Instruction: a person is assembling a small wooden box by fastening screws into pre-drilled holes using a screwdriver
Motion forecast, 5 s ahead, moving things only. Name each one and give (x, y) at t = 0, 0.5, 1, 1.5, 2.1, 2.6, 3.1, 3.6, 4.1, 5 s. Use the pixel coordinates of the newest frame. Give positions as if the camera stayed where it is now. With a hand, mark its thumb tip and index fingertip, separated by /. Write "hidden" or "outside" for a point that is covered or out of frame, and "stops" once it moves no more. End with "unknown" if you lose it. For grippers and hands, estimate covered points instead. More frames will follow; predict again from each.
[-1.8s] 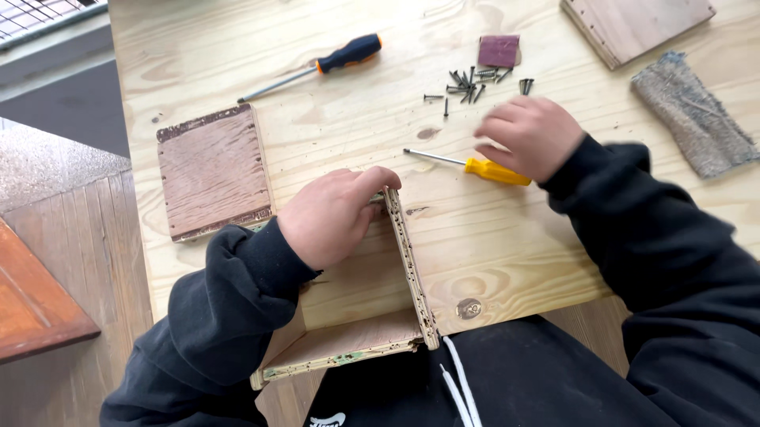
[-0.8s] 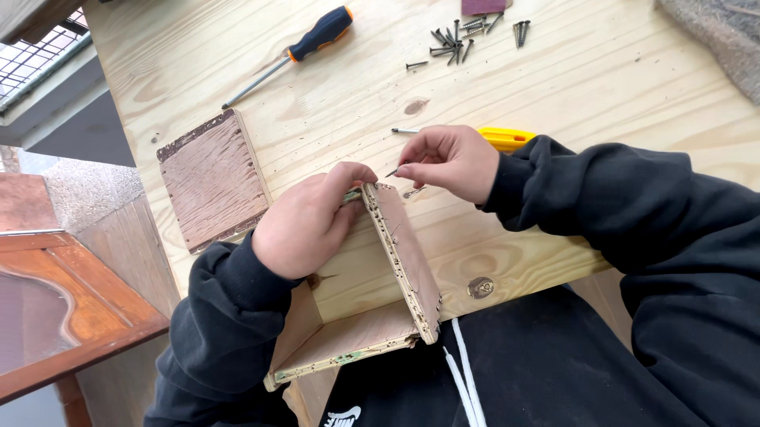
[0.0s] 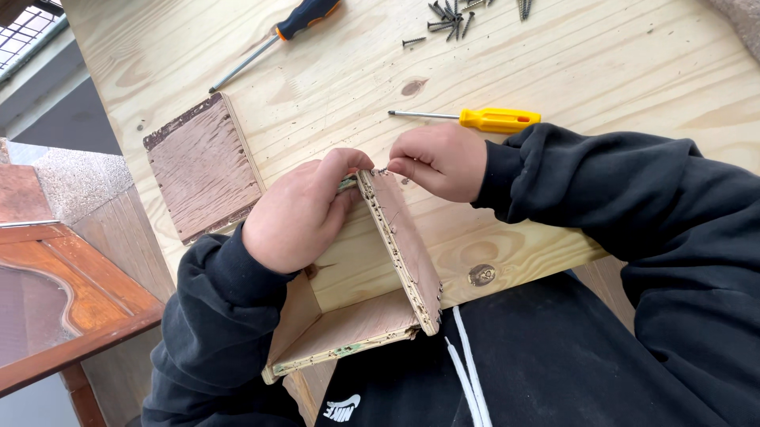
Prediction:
yellow-handled screwdriver: (470, 119) (470, 119) (470, 119) (470, 119) (479, 100) (523, 144) (515, 150) (512, 135) (506, 124) (511, 126)
partly assembled plywood box: (344, 278) (346, 276) (345, 277) (344, 277) (344, 273) (340, 262) stops
right hand: (391, 163)/(388, 165) (399, 164)/(397, 159) (382, 165)/(399, 177) (391, 165)/(385, 173) (506, 119)/(495, 90) (556, 122)/(554, 110) (548, 136)/(543, 116) (548, 106)/(539, 101) (572, 98)/(545, 77) (574, 68)/(560, 93)

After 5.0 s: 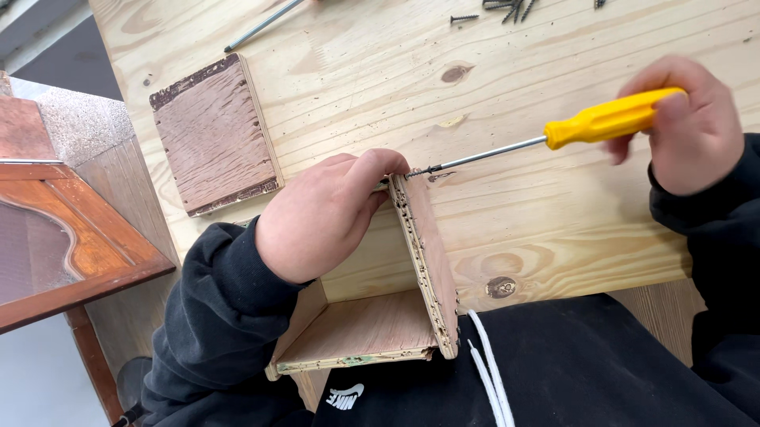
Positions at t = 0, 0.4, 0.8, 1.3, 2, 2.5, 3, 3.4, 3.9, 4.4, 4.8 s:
yellow-handled screwdriver: (562, 133) (556, 126) (560, 125) (564, 134) (557, 117) (565, 124) (563, 133) (575, 129) (578, 145) stops
partly assembled plywood box: (359, 279) (359, 277) (358, 277) (360, 276) (361, 276) (356, 279) (350, 280) (344, 288) stops
dark metal screw: (419, 172) (417, 171) (418, 169) (416, 169) (415, 164) (419, 162) (425, 161) (439, 167) (444, 169) (448, 169) (441, 165)
left hand: (381, 191)/(396, 168) (381, 190)/(397, 167) (379, 189)/(397, 166) (378, 188)/(396, 165) (376, 183)/(400, 160) (359, 184)/(398, 160) (356, 188)/(396, 166) (354, 202)/(403, 177) stops
right hand: (662, 81)/(630, 104) (635, 107)/(645, 72) (639, 111)/(646, 82) (650, 100)/(647, 87) (650, 82)/(641, 75) (648, 107)/(652, 72) (652, 99)/(645, 86) (654, 128)/(650, 90) (641, 148)/(633, 111) (638, 128)/(630, 98) (623, 131)/(620, 119)

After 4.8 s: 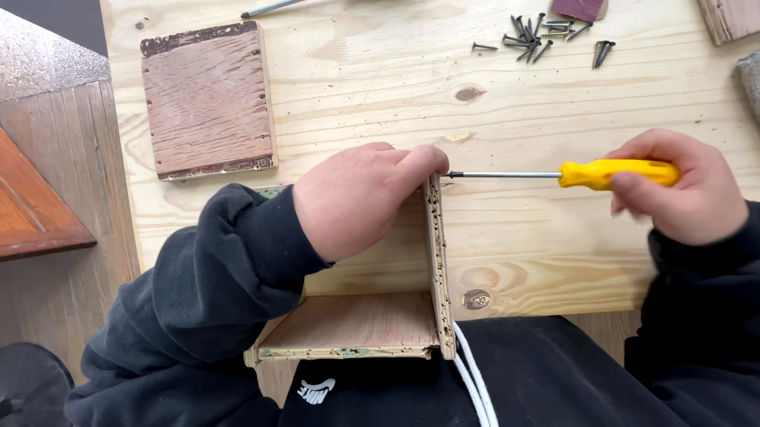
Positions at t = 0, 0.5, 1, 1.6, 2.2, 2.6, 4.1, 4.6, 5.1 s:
yellow-handled screwdriver: (571, 174) (566, 187) (567, 182) (565, 176) (574, 159) (568, 168) (569, 155) (567, 149) (567, 156)
right hand: (617, 171)/(615, 161) (574, 228)/(571, 201) (570, 209)/(588, 180) (569, 200)/(576, 181) (570, 165)/(595, 146) (566, 189)/(594, 175) (558, 176)/(605, 174) (547, 132)/(605, 148) (604, 149)/(576, 126)

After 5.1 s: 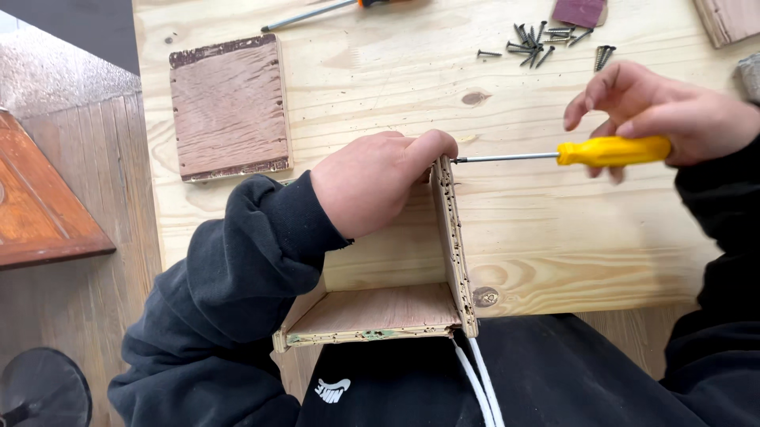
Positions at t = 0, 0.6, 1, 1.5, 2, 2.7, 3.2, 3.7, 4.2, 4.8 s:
yellow-handled screwdriver: (569, 153) (574, 135) (576, 143) (575, 141) (578, 144) (582, 148) (577, 148) (576, 153) (577, 151) (580, 160)
left hand: (392, 174)/(445, 157) (410, 168)/(448, 151) (399, 170)/(449, 151) (400, 165)/(450, 150) (400, 171)/(447, 153) stops
right hand: (605, 145)/(577, 124) (674, 109)/(669, 88) (654, 139)/(639, 118) (654, 134)/(647, 114) (658, 143)/(652, 120) (665, 131)/(659, 126) (652, 151)/(650, 121) (650, 134)/(640, 134) (644, 138)/(645, 135) (637, 139)/(643, 143)

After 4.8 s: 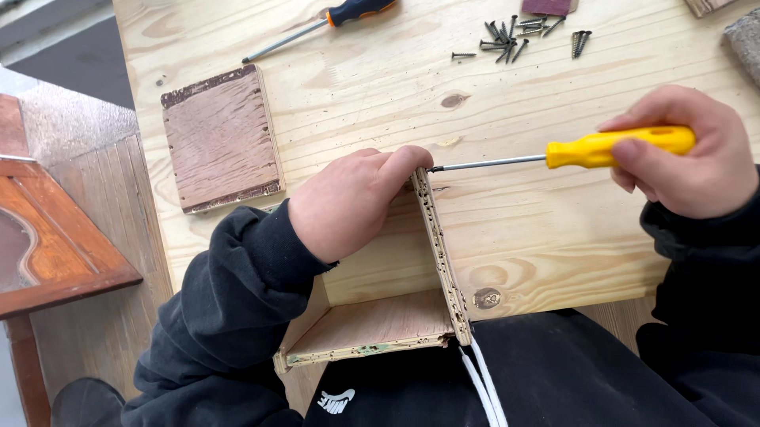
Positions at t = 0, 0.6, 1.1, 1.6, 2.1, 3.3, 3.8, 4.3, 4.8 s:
yellow-handled screwdriver: (562, 155) (547, 143) (551, 138) (547, 147) (554, 137) (553, 143) (550, 151) (559, 150) (553, 140)
dark metal screw: (431, 170) (432, 170) (434, 171) (434, 169) hidden hidden (432, 165) (435, 164) (453, 157)
left hand: (372, 186)/(423, 163) (374, 186)/(424, 164) (372, 191)/(424, 166) (372, 191)/(423, 166) (371, 190)/(441, 164) (370, 188)/(433, 167) (389, 199)/(411, 121) (399, 191)/(365, 179) (399, 192)/(370, 182)
right hand: (616, 129)/(624, 132) (623, 134)/(609, 101) (619, 136)/(611, 106) (602, 115)/(608, 141) (621, 138)/(627, 105) (647, 88)/(623, 127) (572, 175)/(587, 126) (559, 156)/(588, 126) (557, 155)/(571, 147)

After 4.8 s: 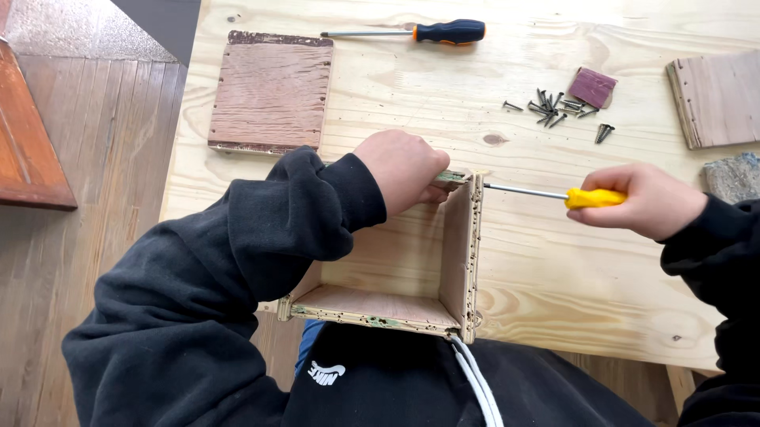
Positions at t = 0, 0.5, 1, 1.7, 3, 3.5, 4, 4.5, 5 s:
right hand: (575, 211)/(587, 209) (580, 206)/(602, 192) (568, 228)/(586, 219) (568, 214)/(594, 202) (573, 193)/(621, 204) (561, 206)/(610, 209) (557, 218)/(586, 215) (555, 213)/(591, 211) (562, 226)/(578, 235)

